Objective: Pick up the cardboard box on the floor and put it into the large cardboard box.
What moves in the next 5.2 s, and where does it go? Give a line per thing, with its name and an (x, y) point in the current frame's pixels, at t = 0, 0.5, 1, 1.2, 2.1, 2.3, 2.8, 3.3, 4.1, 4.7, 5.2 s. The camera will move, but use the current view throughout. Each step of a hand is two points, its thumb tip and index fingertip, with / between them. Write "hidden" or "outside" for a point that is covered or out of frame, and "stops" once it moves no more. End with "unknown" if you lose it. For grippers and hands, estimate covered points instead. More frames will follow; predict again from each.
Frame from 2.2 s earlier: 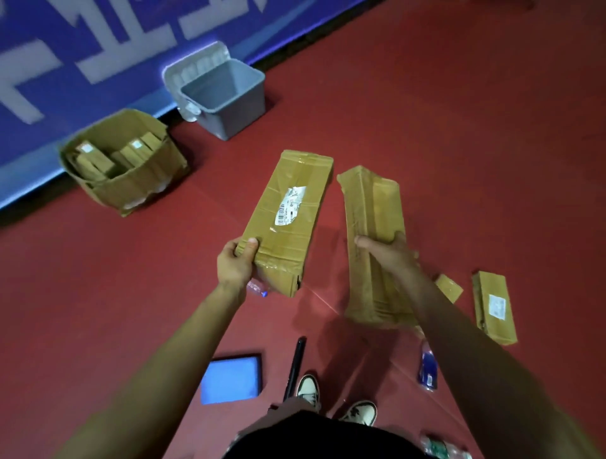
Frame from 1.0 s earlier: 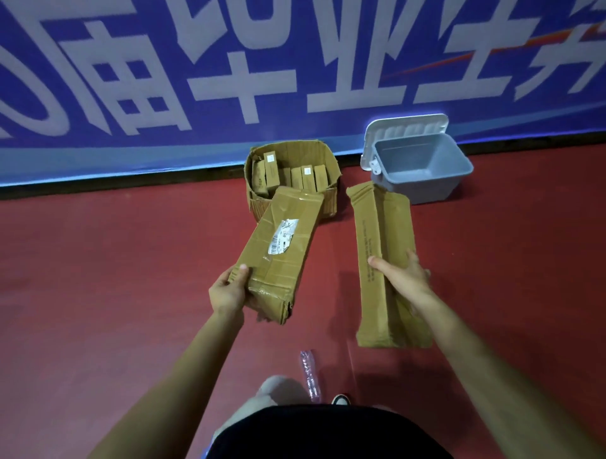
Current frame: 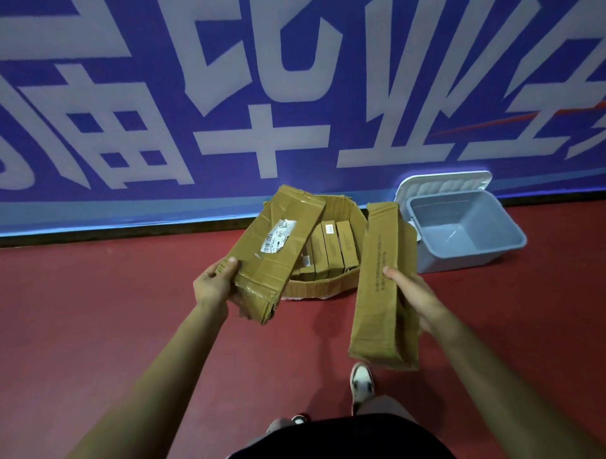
taped cardboard box with torn label: (274, 251) (299, 196) (307, 198) (300, 204) (306, 220) (303, 221) (306, 221) (304, 225) stops
long creased cardboard box: (386, 284) (364, 204) (340, 208) (330, 215) (334, 222) (327, 227) (324, 236) (320, 237) (319, 228) stops
left hand: (236, 258)/(231, 256) (279, 198)/(273, 206) (303, 202)/(294, 212) (303, 212)/(291, 219) (317, 243)/(301, 235) (316, 247)/(301, 239) (319, 246)/(315, 229) (314, 245)/(309, 231) (304, 209)/(304, 207) (294, 182)/(295, 188) (316, 193)/(316, 199)
right hand: (382, 265)/(390, 273) (361, 186)/(363, 197) (335, 193)/(341, 208) (330, 202)/(334, 215) (339, 222)/(335, 226) (330, 224)/(328, 233) (328, 234)/(329, 238) (325, 233)/(325, 242) (326, 204)/(325, 208) (322, 180)/(322, 187) (350, 201)/(347, 208)

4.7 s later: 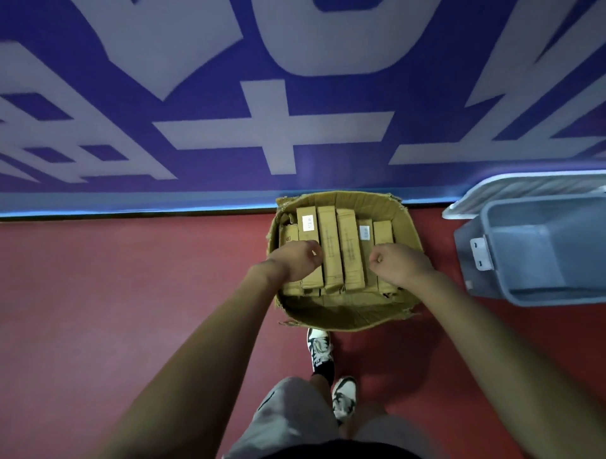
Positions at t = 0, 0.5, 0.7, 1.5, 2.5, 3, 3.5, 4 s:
left hand: (320, 255)/(320, 256) (360, 338)/(358, 332) (383, 395)/(382, 387) outside outside outside unknown
right hand: (370, 257)/(369, 262) (427, 364)/(419, 367) (451, 432)/(444, 432) outside outside outside unknown

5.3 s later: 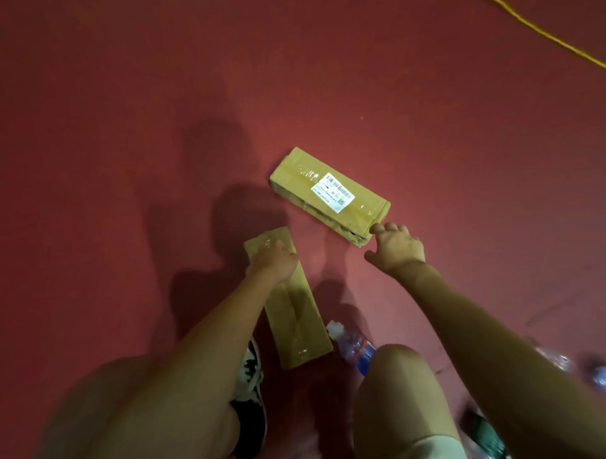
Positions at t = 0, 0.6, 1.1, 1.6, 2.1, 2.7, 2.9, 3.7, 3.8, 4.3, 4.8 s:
dented cardboard box with large shipping label: (329, 196) (327, 196) (335, 208) (439, 210) hidden hidden hidden hidden hidden hidden hidden
left hand: (294, 255)/(284, 249) (310, 268)/(265, 244) (302, 263)/(259, 238) (348, 261)/(275, 175) unknown
right hand: (367, 251)/(375, 231) (338, 234)/(357, 190) (347, 237)/(370, 204) (451, 257)/(492, 218) unknown

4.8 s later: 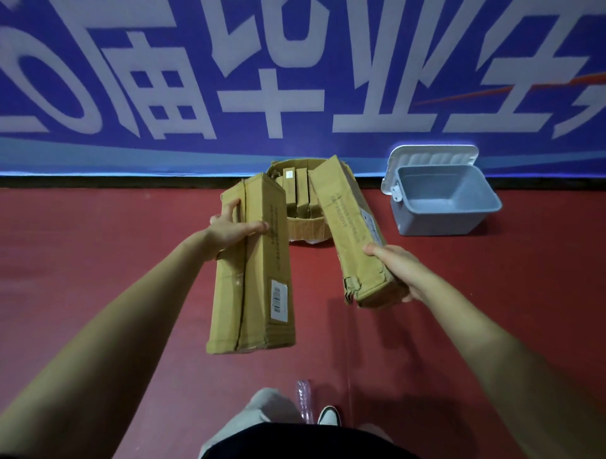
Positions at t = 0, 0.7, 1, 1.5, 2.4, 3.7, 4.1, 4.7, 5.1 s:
long cardboard box with small barcode sticker: (252, 265) (260, 159) (278, 141) (315, 129) (331, 173) (328, 185) (326, 185) (326, 185) (325, 175)
dented cardboard box with large shipping label: (355, 232) (337, 145) (350, 130) (355, 115) (344, 159) (340, 183) (341, 187) (340, 188) (339, 183)
left hand: (268, 225)/(239, 197) (273, 122)/(256, 112) (291, 110)/(278, 100) (324, 105)/(310, 105) (325, 165)/(328, 166) (331, 198)/(328, 183) (329, 208)/(327, 187) (324, 206)/(328, 189) (320, 185)/(322, 183)
right hand: (360, 245)/(365, 251) (336, 148)/(338, 167) (348, 129)/(352, 151) (361, 114)/(359, 126) (348, 162)/(345, 171) (332, 182)/(341, 173) (340, 185)/(344, 180) (346, 186)/(347, 179) (342, 178)/(340, 179)

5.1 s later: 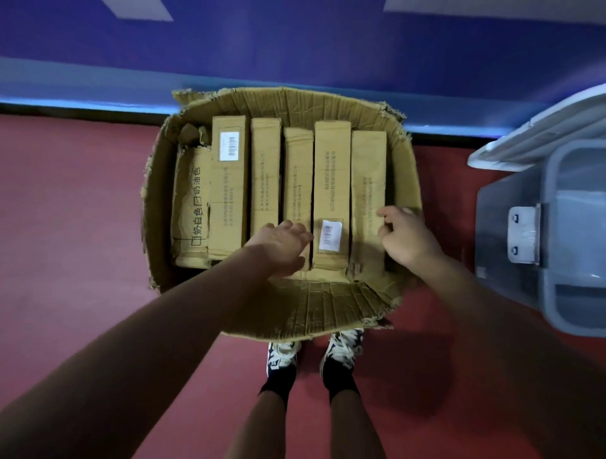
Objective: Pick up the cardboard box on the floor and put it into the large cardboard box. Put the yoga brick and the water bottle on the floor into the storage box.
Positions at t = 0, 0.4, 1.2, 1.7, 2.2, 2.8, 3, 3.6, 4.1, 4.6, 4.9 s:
left hand: (308, 256)/(315, 228) (254, 236)/(263, 219) unknown
right hand: (381, 225)/(374, 212) (409, 277)/(389, 273) unknown

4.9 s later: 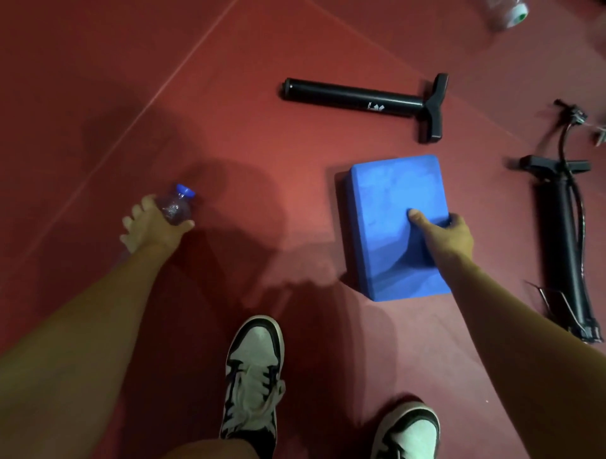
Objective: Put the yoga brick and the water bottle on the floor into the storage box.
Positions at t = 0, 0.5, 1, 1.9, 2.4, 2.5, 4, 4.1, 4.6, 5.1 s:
blue yoga brick: (401, 228) (384, 229) (434, 247) hidden hidden hidden hidden hidden hidden hidden
clear water bottle with blue cap: (159, 221) (318, 248) (321, 261) hidden hidden hidden hidden hidden hidden hidden
left hand: (195, 222)/(153, 199) (332, 192)/(333, 204) (333, 157)/(349, 186) unknown
right hand: (409, 210)/(432, 217) (388, 213)/(412, 229) (431, 227)/(444, 249) unknown

